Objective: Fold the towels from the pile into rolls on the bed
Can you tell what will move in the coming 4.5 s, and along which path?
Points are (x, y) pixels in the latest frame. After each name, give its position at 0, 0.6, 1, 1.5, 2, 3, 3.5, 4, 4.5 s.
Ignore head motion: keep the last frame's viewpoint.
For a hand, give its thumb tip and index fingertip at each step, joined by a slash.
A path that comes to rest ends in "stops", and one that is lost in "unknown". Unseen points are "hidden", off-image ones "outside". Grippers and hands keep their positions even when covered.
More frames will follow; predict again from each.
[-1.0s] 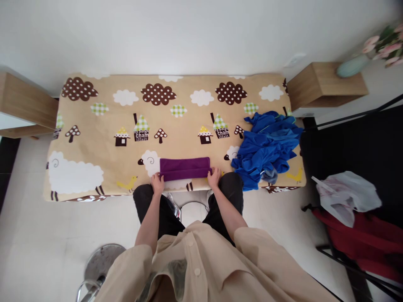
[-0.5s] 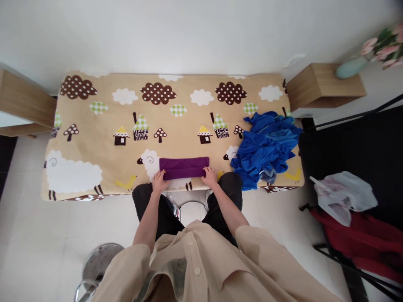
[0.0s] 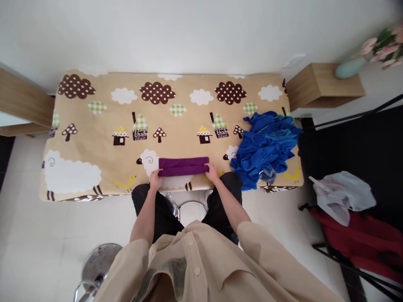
purple towel: (183, 167) (183, 170) (183, 169) (182, 170) (183, 169) (93, 152) (97, 164) (91, 166) (98, 154)
left hand: (160, 178)/(164, 169) (158, 171)/(158, 169) (165, 175)/(165, 168) (176, 179)/(177, 180) (166, 168)/(164, 168) (56, 160)/(54, 155) (66, 169)/(62, 163) (68, 168)/(64, 163) (60, 180)/(29, 178)
right hand: (208, 172)/(204, 165) (207, 166)/(208, 164) (204, 169)/(201, 162) (201, 171)/(197, 164) (201, 175)/(198, 168) (92, 172)/(92, 162) (91, 177)/(89, 171) unknown

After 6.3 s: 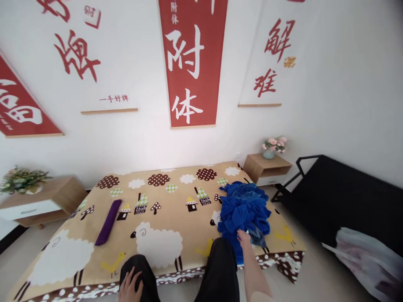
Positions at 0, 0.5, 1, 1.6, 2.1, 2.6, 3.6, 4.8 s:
blue towel: hidden hidden (235, 233) (191, 244) (159, 285) (170, 295) (155, 288) outside
left hand: (140, 281)/(141, 273) (136, 287)/(138, 278) (136, 288)/(139, 279) (153, 290)/(155, 273) (165, 290)/(168, 293) (169, 290)/(167, 285) (106, 298)/(105, 294) (38, 289)/(32, 295)

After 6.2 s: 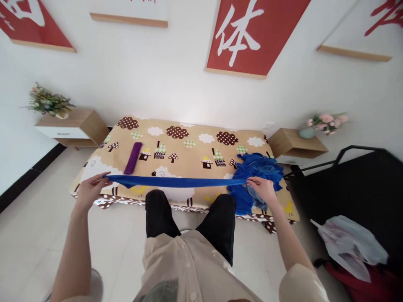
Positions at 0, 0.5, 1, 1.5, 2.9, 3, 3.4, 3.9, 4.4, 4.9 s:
blue towel: (178, 182) (183, 166) (183, 159) (184, 173) (183, 176) (182, 175) (183, 172) (181, 168) stops
right hand: (248, 181)/(247, 182) (235, 158)/(235, 157) (228, 170)/(226, 170) (224, 189)/(222, 189) (218, 168)/(217, 168) (219, 166)/(217, 167) unknown

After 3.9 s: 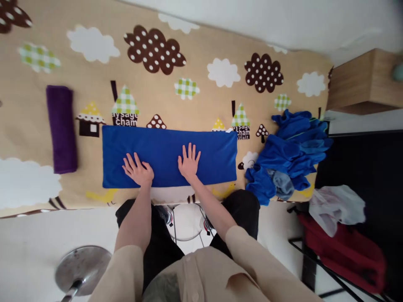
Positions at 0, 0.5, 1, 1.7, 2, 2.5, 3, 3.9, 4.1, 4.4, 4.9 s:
blue towel: (171, 158) (171, 158) (171, 158) (171, 158) (171, 158) (170, 156) (183, 152) stops
left hand: (147, 162)/(137, 153) (149, 163)/(138, 152) (149, 162)/(139, 152) (149, 160)/(140, 152) (150, 161)/(140, 152) (150, 160)/(140, 152) (150, 160)/(140, 152) (149, 162)/(140, 153) (148, 162)/(139, 154) (165, 162)/(158, 150) (174, 165)/(179, 154)
right hand: (181, 157)/(185, 146) (207, 147)/(211, 137) (228, 138)/(236, 131) (208, 161)/(211, 151) (238, 163)/(242, 156) (236, 174)/(240, 172) (228, 170)/(231, 161) (177, 174)/(179, 162) stops

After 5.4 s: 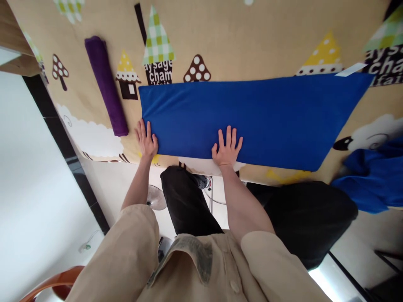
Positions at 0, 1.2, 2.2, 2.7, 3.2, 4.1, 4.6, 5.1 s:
blue towel: (230, 120) (230, 120) (230, 120) (206, 123) (222, 123) (230, 152) hidden hidden
left hand: (156, 134)/(149, 123) (160, 101)/(151, 85) (206, 131)/(198, 118) (209, 131)/(199, 117) (206, 130)/(197, 118) (223, 167)/(223, 175) (123, 271)/(150, 227) unknown
right hand: (217, 146)/(219, 130) (216, 146)/(219, 130) (259, 109)/(261, 105) (230, 80)/(235, 70) (225, 82)/(230, 74) (223, 79)/(231, 80) unknown

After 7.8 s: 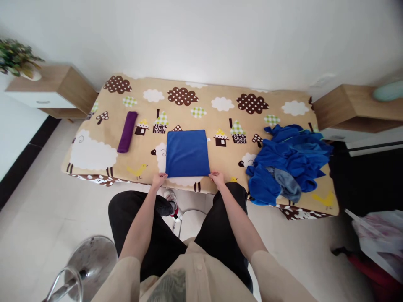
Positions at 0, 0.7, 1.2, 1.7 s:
blue towel: (188, 154) (186, 159) stops
left hand: (167, 174)/(166, 175) (165, 183)/(164, 183) (166, 185)/(163, 185) unknown
right hand: (208, 175)/(213, 173) (207, 181)/(211, 179) (207, 183)/(211, 182) (205, 156)/(209, 158)

